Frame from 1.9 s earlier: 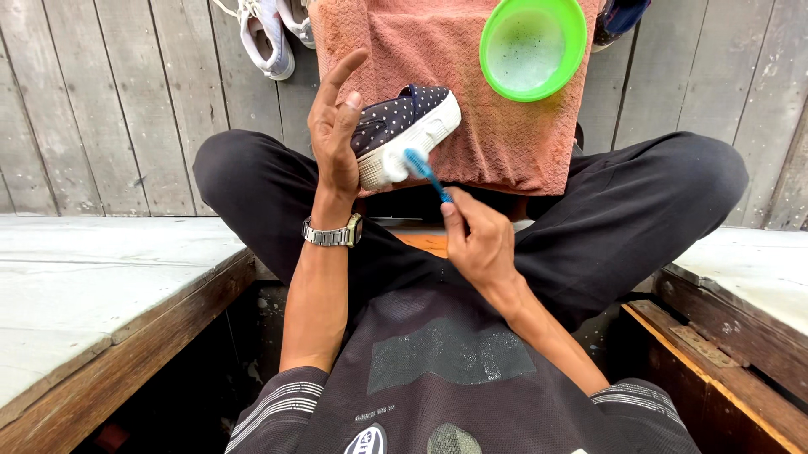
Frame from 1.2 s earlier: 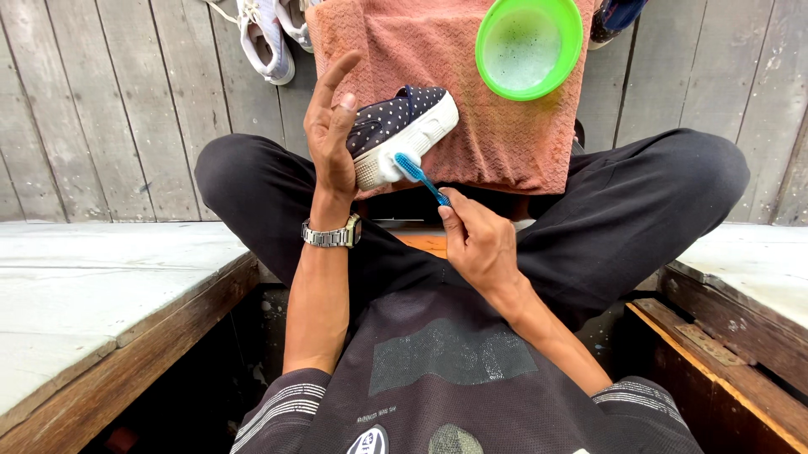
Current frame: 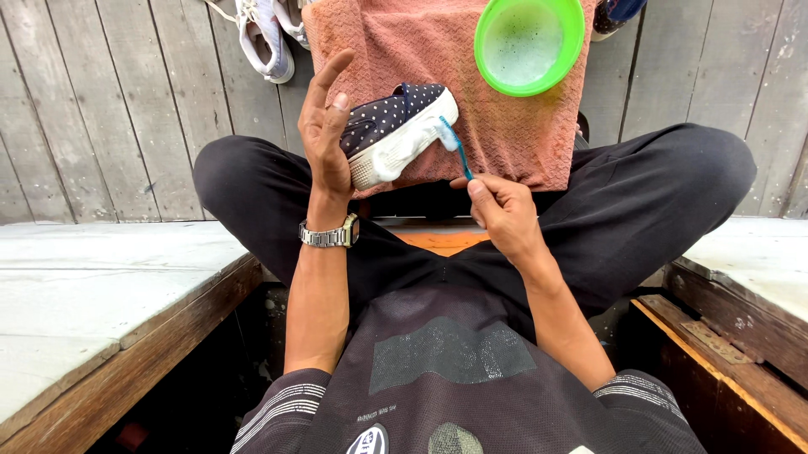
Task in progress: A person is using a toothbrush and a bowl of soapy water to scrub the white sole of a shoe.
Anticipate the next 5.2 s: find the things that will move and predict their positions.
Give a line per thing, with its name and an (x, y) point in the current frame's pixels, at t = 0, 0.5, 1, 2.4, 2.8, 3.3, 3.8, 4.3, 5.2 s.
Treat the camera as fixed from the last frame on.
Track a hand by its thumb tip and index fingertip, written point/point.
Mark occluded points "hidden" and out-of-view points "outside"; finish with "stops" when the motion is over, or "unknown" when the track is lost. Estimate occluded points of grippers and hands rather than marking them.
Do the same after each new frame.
blue toothbrush: (462, 156) (445, 165) (443, 168) (455, 164) (423, 184) (422, 184) (444, 176) (468, 177) (505, 120)
right hand: (468, 184)/(451, 189) (460, 190)/(453, 189) (459, 191)/(452, 188) (468, 186)/(470, 225) (443, 208)/(430, 209) (443, 202)/(433, 200) (459, 193)/(443, 201) (481, 193)/(449, 216) (501, 153)/(489, 168)

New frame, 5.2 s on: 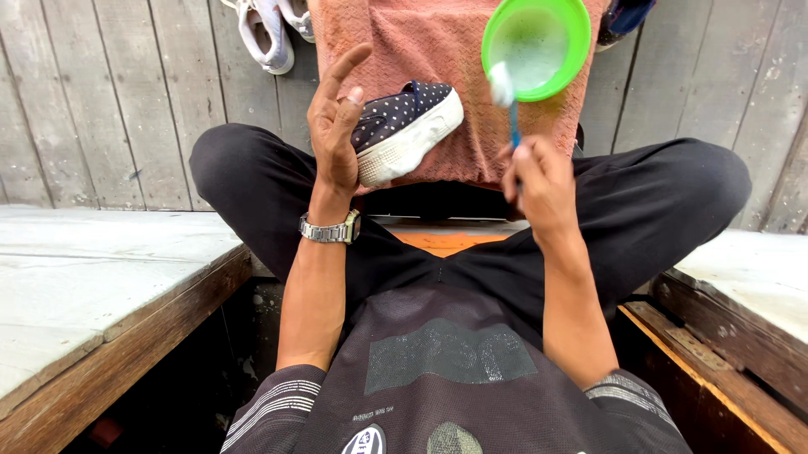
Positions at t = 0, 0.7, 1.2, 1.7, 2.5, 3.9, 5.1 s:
blue toothbrush: (514, 121) (522, 146) (545, 169) (491, 148) (494, 129) (435, 168) (437, 168)
left hand: (360, 92)/(366, 53) (363, 88)/(349, 44) (358, 87)/(344, 43) (359, 89)/(345, 45) (362, 92)/(347, 43) (364, 99)/(354, 48) (366, 99)/(357, 48)
right hand: (507, 153)/(494, 168) (522, 174)/(529, 173) (550, 214)/(556, 199) (498, 170)/(481, 184) (502, 164)/(491, 166) (448, 186)/(443, 186) (450, 190)/(445, 193)

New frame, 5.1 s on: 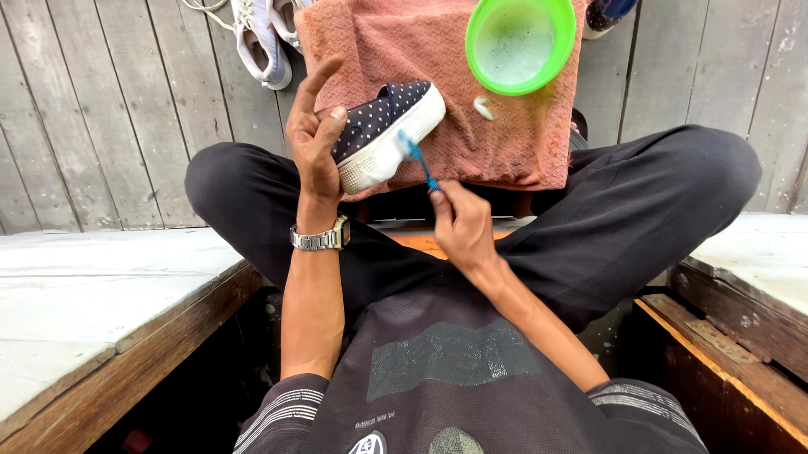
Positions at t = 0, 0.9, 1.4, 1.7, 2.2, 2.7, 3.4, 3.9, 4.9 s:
blue toothbrush: (424, 169) (427, 167) (421, 180) (421, 181) (424, 173) (428, 175) (432, 159) (418, 176) (449, 146)
right hand: (439, 190)/(434, 193) (438, 190)/(433, 188) (435, 200)/(432, 195) (438, 201)/(435, 199) (441, 193)/(439, 193) (442, 198)/(438, 191) (447, 187)/(448, 193) (435, 194)/(432, 192) (446, 175)/(446, 167)

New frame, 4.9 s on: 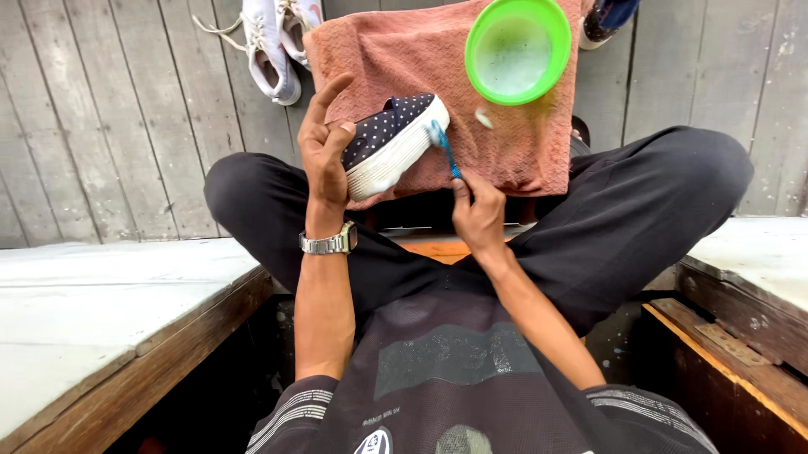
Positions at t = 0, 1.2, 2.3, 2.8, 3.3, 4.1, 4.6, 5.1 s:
navy polka-dot shoe with white sole: (390, 143) (381, 153) (385, 153) (383, 153) (383, 156) (386, 155) (392, 157) (399, 158)
blue toothbrush: (451, 159) (443, 164) (429, 175) (449, 158) (445, 158) (439, 162) (444, 160) (450, 157)
left hand: (352, 124)/(345, 80) (349, 132)/(341, 72) (355, 130)/(349, 55) (351, 136)/(347, 64) (355, 139)/(352, 67) (352, 135)/(347, 67) (363, 141)/(358, 76) (371, 146)/(360, 81)
right hand: (448, 186)/(448, 178) (446, 186)/(439, 185) (441, 185)/(432, 184) (455, 177)/(447, 176) (446, 178)/(440, 179) (448, 176)/(442, 181) (452, 180)/(447, 181) (457, 181)/(450, 182)

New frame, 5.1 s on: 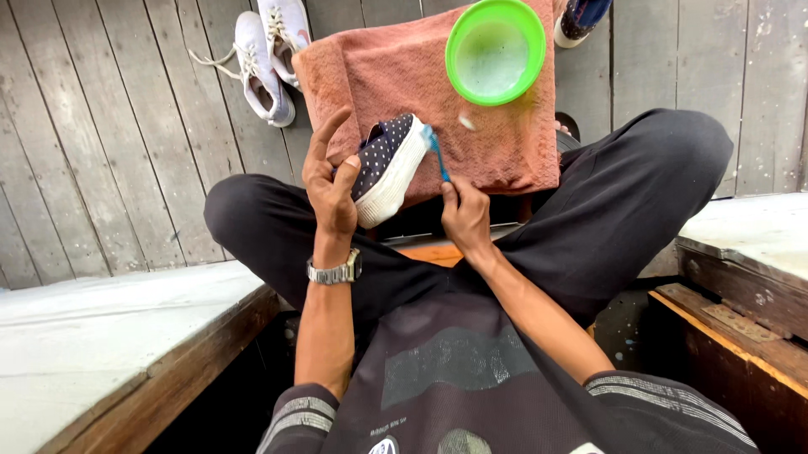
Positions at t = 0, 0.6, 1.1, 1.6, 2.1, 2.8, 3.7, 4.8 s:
navy polka-dot shoe with white sole: (388, 166) (395, 170) (397, 149) (383, 149) (390, 151) stops
blue toothbrush: (441, 164) (440, 172) (444, 158) (436, 160) (436, 162) (424, 177) (426, 180) (434, 177)
left hand: (360, 157)/(344, 98) (365, 164)/(342, 108) (371, 161)/(353, 114) (334, 157)/(343, 159) (356, 154)/(360, 180) stops
right hand: (450, 187)/(443, 188) (451, 188)/(443, 190) (452, 178)/(443, 183) (447, 176)/(435, 181) (443, 181)/(436, 186) (438, 187)/(432, 194) (440, 196)/(434, 205) (447, 197)/(440, 207)

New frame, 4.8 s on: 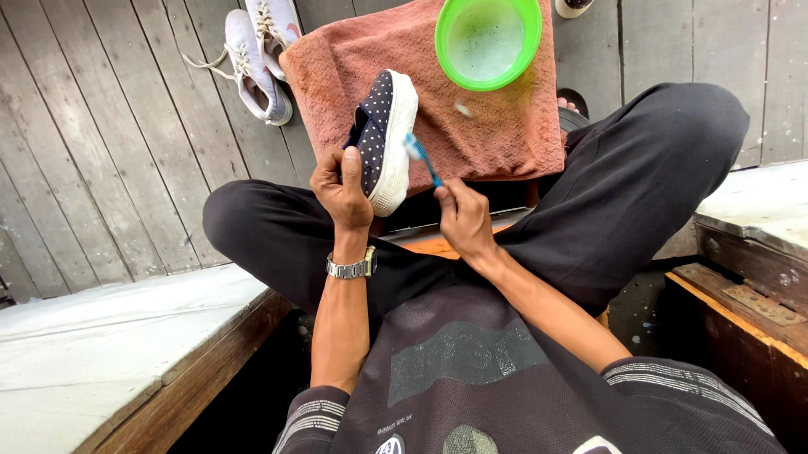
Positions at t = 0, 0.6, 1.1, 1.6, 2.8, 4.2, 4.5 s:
navy polka-dot shoe with white sole: (381, 140) (383, 141) (379, 140) (381, 146) (365, 159) stops
blue toothbrush: (431, 169) (429, 177) (415, 211) (429, 191) (432, 182) (422, 197) (427, 199)
left hand: (351, 152)/(357, 176) (349, 152)/(356, 178) (339, 148)/(348, 173) (340, 125)/(354, 156) (310, 122)/(311, 85) (320, 125)/(317, 95) (324, 125)/(320, 94)
right hand: (444, 189)/(438, 199) (440, 201)/(437, 210) (430, 219)/(431, 220) (445, 205)/(445, 208) (447, 205)/(453, 210) (443, 208)/(449, 205) (448, 215)/(454, 211)

